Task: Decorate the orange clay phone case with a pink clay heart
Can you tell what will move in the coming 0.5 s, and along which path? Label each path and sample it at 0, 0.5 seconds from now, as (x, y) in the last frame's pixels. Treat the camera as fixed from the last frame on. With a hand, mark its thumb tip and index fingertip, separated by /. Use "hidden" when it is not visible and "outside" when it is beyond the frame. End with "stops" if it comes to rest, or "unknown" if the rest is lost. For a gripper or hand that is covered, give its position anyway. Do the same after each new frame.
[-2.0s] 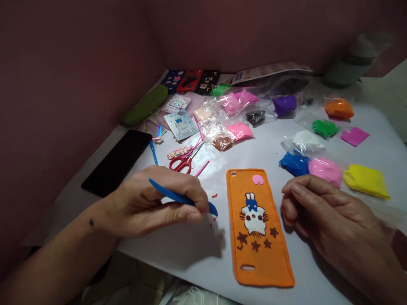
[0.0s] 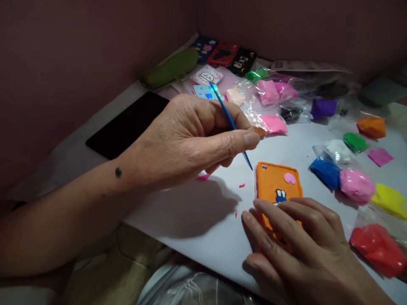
right hand: (244, 247)/(237, 219) (269, 236)/(252, 215)

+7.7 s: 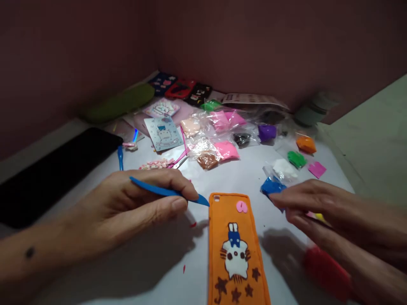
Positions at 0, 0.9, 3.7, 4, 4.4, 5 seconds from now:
blue plastic sculpting knife: (169, 192) (232, 182) (217, 207) (223, 205) stops
left hand: (185, 209)/(195, 207) (240, 183)/(236, 196) (224, 213)/(243, 220) (227, 209)/(244, 210) (227, 208)/(241, 210) (228, 209)/(239, 210)
right hand: (300, 217)/(274, 205) (272, 233)/(266, 239) (262, 232)/(255, 234) (263, 231)/(257, 232) (265, 229)/(262, 232) (264, 230)/(261, 234)

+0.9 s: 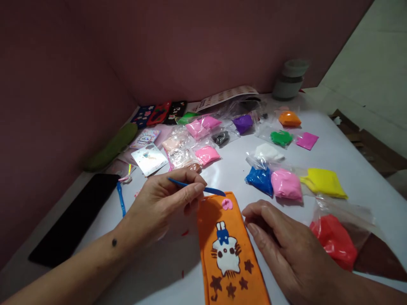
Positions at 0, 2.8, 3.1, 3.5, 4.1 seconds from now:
blue plastic sculpting knife: (197, 187) (179, 215) (194, 210) stops
left hand: (205, 186)/(203, 199) (187, 219)/(202, 220) (199, 213)/(213, 210) (201, 212)/(213, 210) (203, 212)/(213, 210)

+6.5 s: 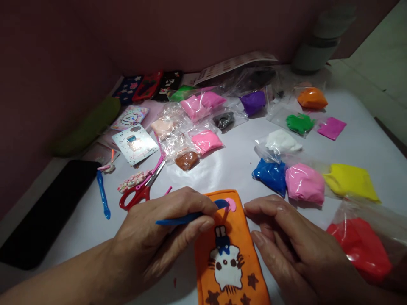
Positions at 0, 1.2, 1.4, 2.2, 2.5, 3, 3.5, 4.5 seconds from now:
left hand: (201, 220)/(216, 218) (204, 214)/(218, 213) (200, 210)/(214, 210) (205, 216)/(219, 212) (205, 214)/(215, 208) (207, 212)/(218, 209) (205, 216)/(216, 210) (208, 216)/(217, 208)

